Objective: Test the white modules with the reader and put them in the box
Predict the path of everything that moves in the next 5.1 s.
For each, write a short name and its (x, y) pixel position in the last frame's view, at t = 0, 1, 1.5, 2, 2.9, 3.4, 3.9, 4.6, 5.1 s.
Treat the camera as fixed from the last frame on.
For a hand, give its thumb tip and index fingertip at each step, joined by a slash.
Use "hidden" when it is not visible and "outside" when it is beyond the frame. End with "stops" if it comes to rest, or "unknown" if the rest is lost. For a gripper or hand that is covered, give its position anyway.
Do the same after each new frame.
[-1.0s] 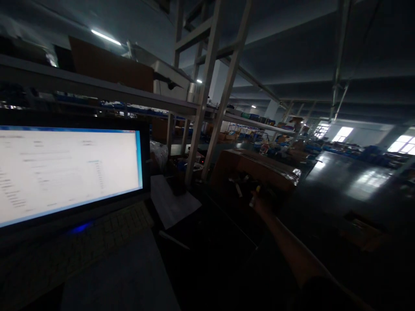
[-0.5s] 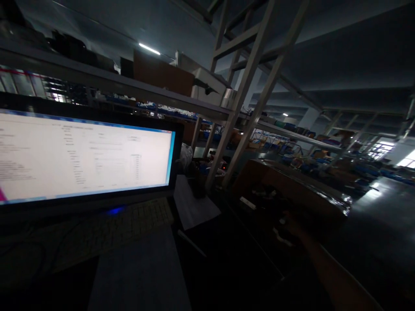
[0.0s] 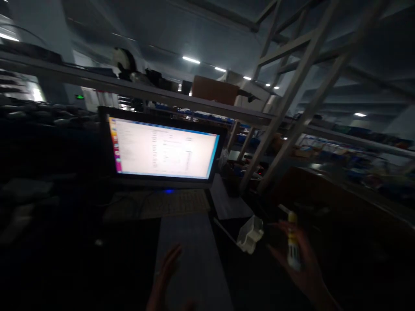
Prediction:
white plastic module: (250, 234) (129, 245) stops
yellow and white marker: (293, 240) (235, 241) (236, 237) (237, 240) (238, 243) stops
right hand: (270, 244)/(278, 225) (228, 234)/(225, 229) (243, 233)/(231, 232) (241, 234)/(235, 238) (235, 234)/(233, 239) (235, 234)/(236, 243) (235, 234)/(237, 244) (235, 235)/(234, 241) (235, 235)/(233, 239)

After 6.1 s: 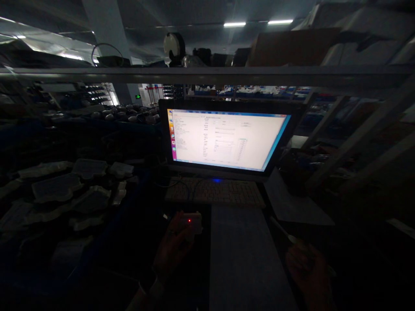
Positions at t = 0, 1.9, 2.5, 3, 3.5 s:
yellow and white marker: (311, 255) (311, 254) (310, 254) (311, 254) (346, 266)
blue cable with plug: hidden (161, 183) (159, 181) (185, 181) (186, 183)
left hand: (186, 238)/(191, 227) (174, 207)/(167, 211) (170, 217)/(167, 209) (180, 222)/(179, 216) (180, 223)/(180, 216)
right hand: (307, 242)/(302, 248) (306, 243)/(301, 247) (307, 243)/(302, 247) (307, 243)/(301, 246) (345, 251)/(331, 237)

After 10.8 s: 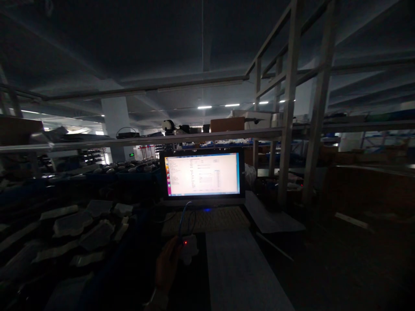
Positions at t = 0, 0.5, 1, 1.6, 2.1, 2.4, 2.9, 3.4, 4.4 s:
blue cable with plug: (184, 211) (185, 212) (185, 212) (183, 212) (149, 212) (145, 220) (147, 219) stops
left hand: (179, 247)/(179, 240) (178, 248)/(180, 240) (178, 248)/(180, 241) (178, 247)/(178, 240) (165, 242)/(161, 240) (164, 241)/(160, 242) (165, 242)/(161, 242) (165, 242)/(160, 242) (167, 238)/(161, 243)

